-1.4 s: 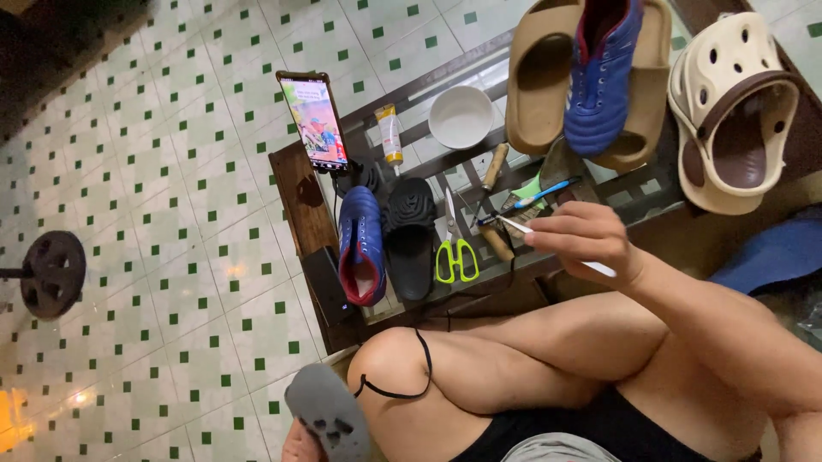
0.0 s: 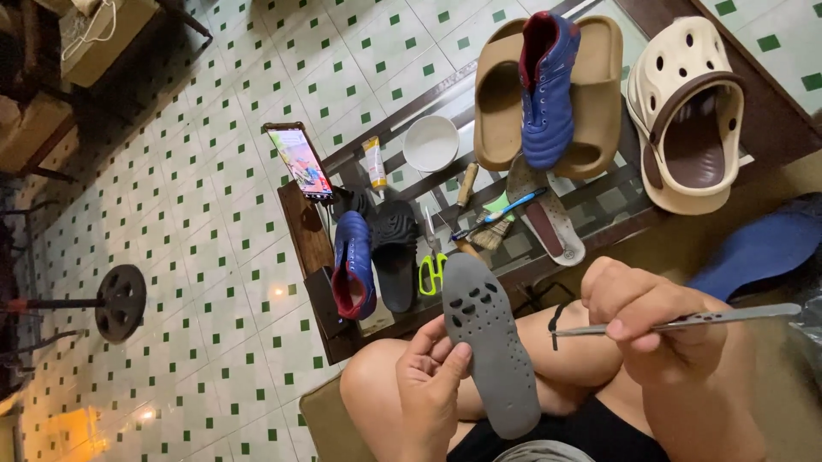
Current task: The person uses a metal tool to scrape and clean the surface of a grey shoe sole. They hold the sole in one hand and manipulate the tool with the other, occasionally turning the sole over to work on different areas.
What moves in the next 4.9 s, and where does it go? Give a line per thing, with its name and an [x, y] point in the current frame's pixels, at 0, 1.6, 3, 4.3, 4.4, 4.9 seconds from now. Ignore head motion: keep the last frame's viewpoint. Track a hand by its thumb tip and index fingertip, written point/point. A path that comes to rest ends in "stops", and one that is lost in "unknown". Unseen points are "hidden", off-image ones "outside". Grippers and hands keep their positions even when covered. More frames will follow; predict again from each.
grey perforated insole: [491, 344] hidden [463, 384] [457, 382] [457, 382] [465, 382]
metal tweezers: [678, 322] [520, 294] [507, 291] [521, 280] stops
black shoelace: [555, 326] [502, 353] [501, 358] [486, 338] stops
right hand: [635, 342]/[612, 337] [510, 305]/[506, 313] [497, 303]/[494, 311] [507, 292]/[496, 302] stops

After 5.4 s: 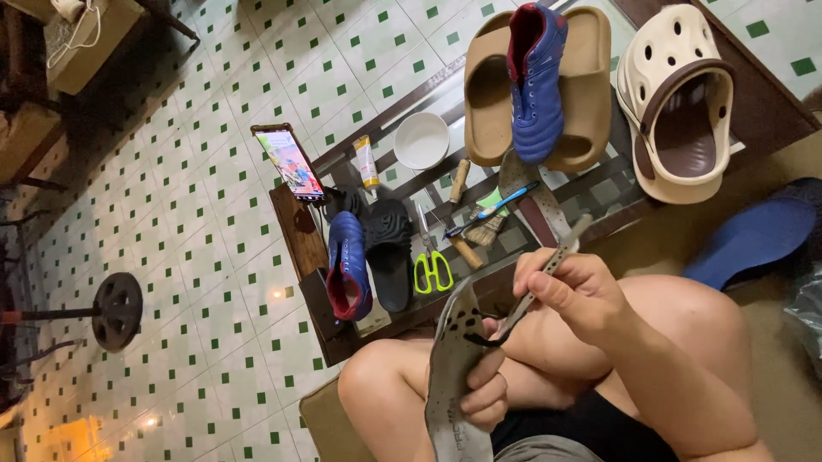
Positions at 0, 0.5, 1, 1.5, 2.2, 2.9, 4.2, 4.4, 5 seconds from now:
grey perforated insole: [452, 379] [472, 379] [504, 359] [497, 259] [480, 263] [477, 263] stops
metal tweezers: [541, 277] [510, 285] [504, 259] [554, 219] [519, 234] [515, 234] stops
black shoelace: [483, 339] [507, 351] [523, 323] [492, 220] [481, 226] [462, 213] [473, 223] [475, 225] [480, 226]
left hand: [455, 343]/[484, 340] [446, 335]/[473, 320] [484, 341]/[488, 319] [452, 243]/[466, 245] [448, 256]/[450, 243] [447, 260]/[452, 251] [458, 271]/[453, 249] [460, 273]/[453, 250] [464, 275]/[455, 252]
right hand: [534, 284]/[524, 294] [501, 295]/[491, 300] [498, 266]/[490, 275] [523, 228]/[519, 213] [491, 239]/[490, 224] [491, 239]/[486, 223] stops

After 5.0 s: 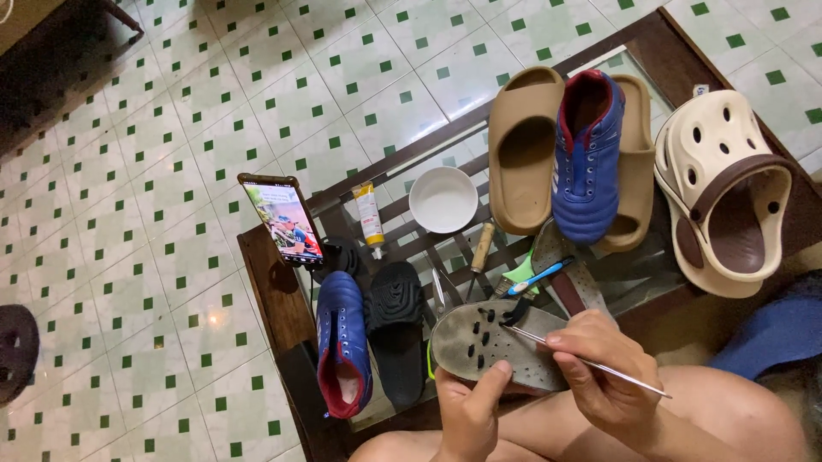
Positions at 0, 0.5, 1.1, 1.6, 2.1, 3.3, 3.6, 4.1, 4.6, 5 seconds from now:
grey perforated insole: [514, 349] [520, 351] [515, 339] [523, 331] [525, 327] [524, 323] [514, 322] [493, 329] [465, 328] [466, 328]
metal tweezers: [586, 361] [584, 366] [578, 310] [590, 302] [594, 299] [589, 295] [583, 298] [570, 316] [560, 317] [567, 331]
black shoelace: [516, 312] [518, 314] [505, 299] [514, 289] [517, 284] [517, 283] [507, 283] [496, 293] [452, 290] [457, 293]
left hand: [500, 370]/[486, 340] [505, 370]/[502, 351] [416, 318]/[408, 282] [350, 277]/[309, 247] [342, 259]/[277, 254] [341, 245]/[262, 246] [344, 249]/[265, 257] [471, 326]/[468, 314] [442, 317]/[435, 298] [436, 312]/[441, 302]
right hand: [554, 358]/[548, 342] [547, 355]/[544, 346] [567, 316]/[554, 315] [579, 307]/[566, 305] [581, 305]/[569, 304] [579, 299]/[564, 296] [574, 301]/[562, 295] [557, 322]/[546, 314] [541, 324]/[528, 317] [551, 338]/[537, 326]

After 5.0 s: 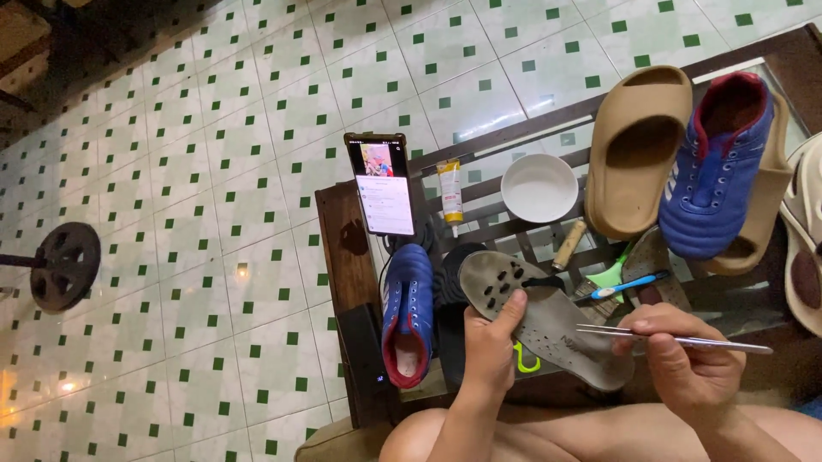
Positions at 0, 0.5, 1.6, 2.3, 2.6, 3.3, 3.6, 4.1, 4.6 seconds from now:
grey perforated insole: [546, 318] [543, 315] [553, 341] [549, 334] [549, 331] [557, 336] [562, 335] [566, 336] [558, 332]
metal tweezers: [673, 339] [657, 314] [644, 359] [641, 377] [636, 360] [641, 349] [640, 348] [634, 358] [632, 352]
black shoelace: [542, 281] [544, 281] [555, 301] [552, 297] [561, 297] stops
left hand: [517, 296]/[521, 287] [521, 297]/[518, 288] [524, 318]/[528, 312] [520, 319]/[525, 310] [521, 322]/[528, 311] [531, 326]/[535, 315] [534, 327]/[540, 318] [541, 331]/[547, 326] [530, 322]/[535, 309]
right hand: [651, 343]/[637, 327] [634, 319]/[623, 309] [611, 358]/[607, 341] [601, 368]/[606, 350] [598, 358]/[602, 342] [602, 345]/[604, 329] [605, 344]/[606, 328] [594, 347]/[602, 334] [598, 347]/[604, 330]

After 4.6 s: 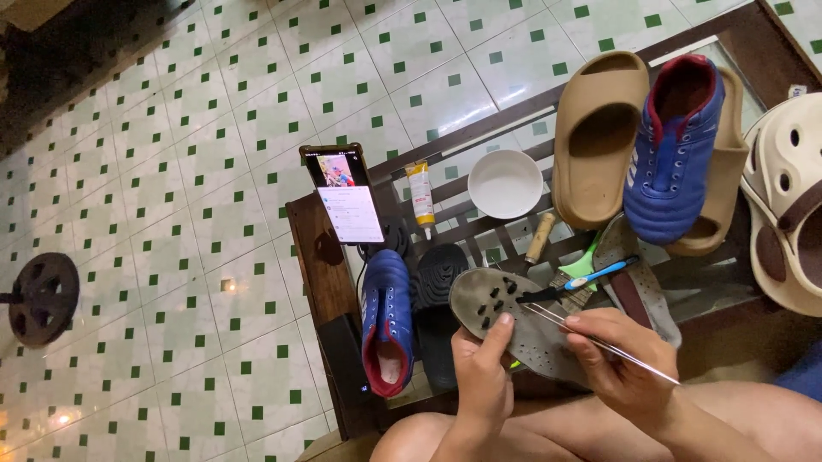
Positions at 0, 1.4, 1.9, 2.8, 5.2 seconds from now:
grey perforated insole: [532, 329] [535, 330] [534, 330] [511, 322] [626, 263]
metal tweezers: [601, 344] [599, 347] [600, 347] [585, 314] [733, 262]
black shoelace: [538, 295] [542, 296] [542, 297] [515, 288] [621, 222]
left hand: [503, 321]/[508, 308] [508, 323]/[514, 313] [508, 324]/[513, 310] [470, 313]/[473, 292] unknown
right hand: [569, 341]/[573, 324] [566, 340]/[569, 326] [568, 339]/[570, 325] [569, 323]/[556, 324] [714, 260]/[709, 253]

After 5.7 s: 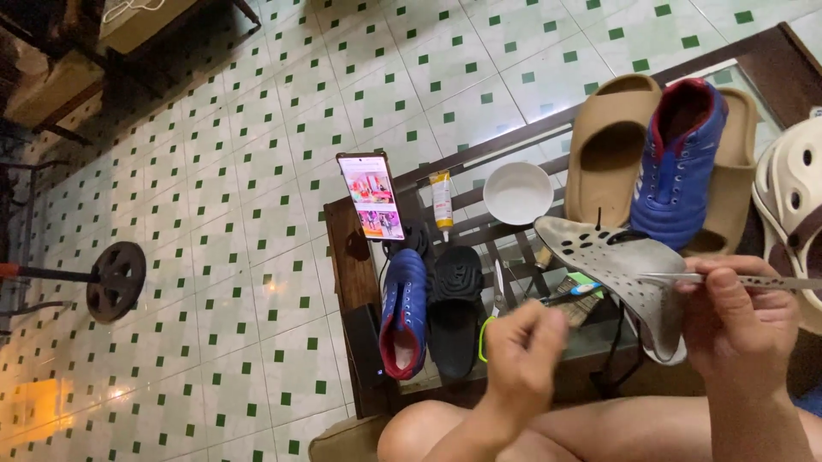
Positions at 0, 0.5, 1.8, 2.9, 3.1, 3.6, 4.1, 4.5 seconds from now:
grey perforated insole: [623, 276] [595, 275] [587, 277] [570, 286] [575, 284] [540, 294] [546, 328] [539, 322]
metal tweezers: [735, 280] [699, 278] [687, 279] [658, 286] [665, 286] [630, 313] [618, 318] [619, 315]
black shoelace: [624, 237] [598, 240] [592, 243] [572, 251] [577, 249] [556, 259] [537, 285] [530, 281]
left hand: [557, 321]/[558, 351] [491, 305]/[497, 306] [382, 231]/[350, 202] [512, 297]/[526, 311] [479, 284]/[495, 288] [527, 310]/[537, 294] [515, 310]/[518, 293] [515, 307]/[507, 290]
right hand: [718, 278]/[712, 270] [688, 278]/[682, 268] [675, 277]/[671, 268] [649, 287]/[644, 276] [652, 288]/[648, 277] [606, 319]/[600, 312] [598, 330]/[587, 326] [599, 329]/[587, 324]

